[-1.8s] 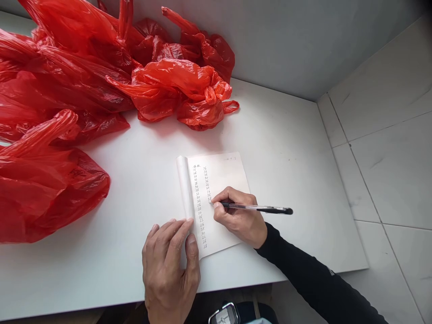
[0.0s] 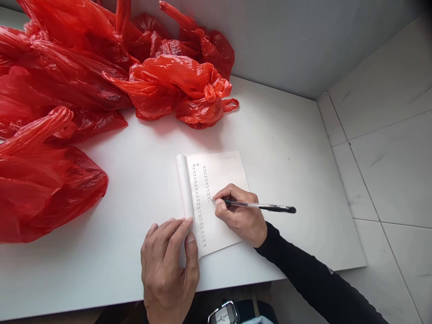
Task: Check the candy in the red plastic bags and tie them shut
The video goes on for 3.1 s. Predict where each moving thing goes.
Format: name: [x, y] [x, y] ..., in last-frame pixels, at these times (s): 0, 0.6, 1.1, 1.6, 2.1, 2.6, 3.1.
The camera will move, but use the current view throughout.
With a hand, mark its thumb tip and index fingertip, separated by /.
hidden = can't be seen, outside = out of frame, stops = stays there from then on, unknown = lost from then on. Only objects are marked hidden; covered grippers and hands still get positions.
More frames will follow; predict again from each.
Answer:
black and clear pen: [257, 205] [257, 206] [265, 204] [283, 169] [301, 164] [303, 172] [303, 172]
left hand: [189, 238]/[192, 222] [189, 238]/[191, 222] [189, 238]/[191, 221] [191, 241]/[191, 220] [210, 238]/[208, 208] [214, 231]/[209, 203] [211, 230]/[208, 206]
right hand: [219, 204]/[216, 205] [220, 206]/[216, 206] [225, 197]/[222, 198] [257, 173]/[275, 190] [280, 163]/[289, 178] [294, 162]/[294, 178] [299, 161]/[291, 177]

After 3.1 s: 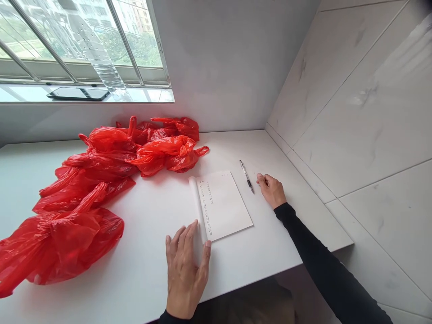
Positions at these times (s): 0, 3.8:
red plastic bag of candy: [66, 243] [148, 197]
right hand: [258, 174]/[261, 187] [173, 214]/[161, 215]

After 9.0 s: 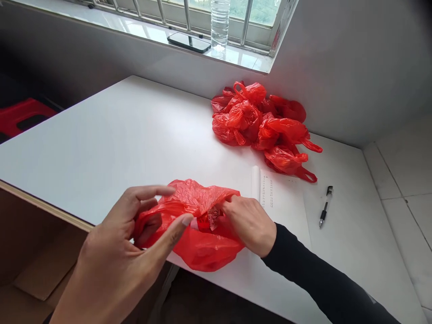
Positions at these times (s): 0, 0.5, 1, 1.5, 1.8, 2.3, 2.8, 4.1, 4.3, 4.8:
red plastic bag of candy: [196, 225] [190, 242] [201, 235] [202, 230] [203, 226] [202, 228] [200, 229] [201, 232] [201, 232] [202, 228]
left hand: [189, 229]/[169, 190] [164, 223]/[178, 231] [188, 201]/[192, 187] [188, 206]/[187, 183] [193, 198]/[191, 176] [187, 205]/[186, 181] [182, 205]/[181, 184] [184, 204]/[186, 185] [186, 206]/[186, 186] [185, 210]/[186, 189]

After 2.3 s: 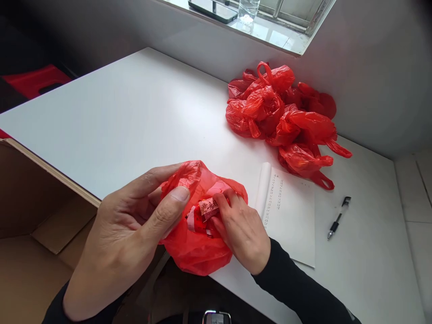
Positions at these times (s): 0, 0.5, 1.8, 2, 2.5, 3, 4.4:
left hand: [187, 197]/[189, 168] [181, 196]/[183, 171] [184, 196]/[189, 173] [186, 197]/[188, 174] [184, 201]/[188, 178] [184, 199]/[185, 175] [183, 203]/[184, 175]
right hand: [220, 217]/[213, 201] [220, 211]/[212, 204] [221, 213]/[218, 209] [225, 205]/[225, 213] [228, 206]/[226, 213] [228, 208]/[225, 212] [228, 213]/[223, 210]

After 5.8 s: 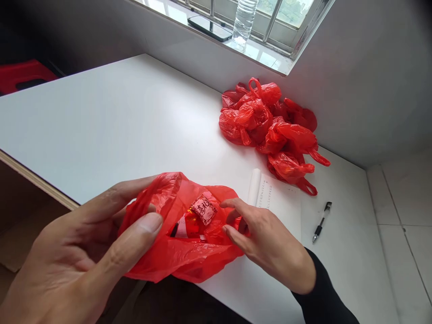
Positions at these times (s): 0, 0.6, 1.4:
red plastic bag of candy: [184, 229] [184, 241] [182, 246]
pink patterned candy packet: [204, 208] [205, 214] [206, 220]
left hand: [158, 224]/[154, 189] [165, 233]/[159, 196] [169, 233]/[165, 202]
right hand: [231, 226]/[220, 209] [227, 232]/[209, 218] [210, 246]/[192, 224]

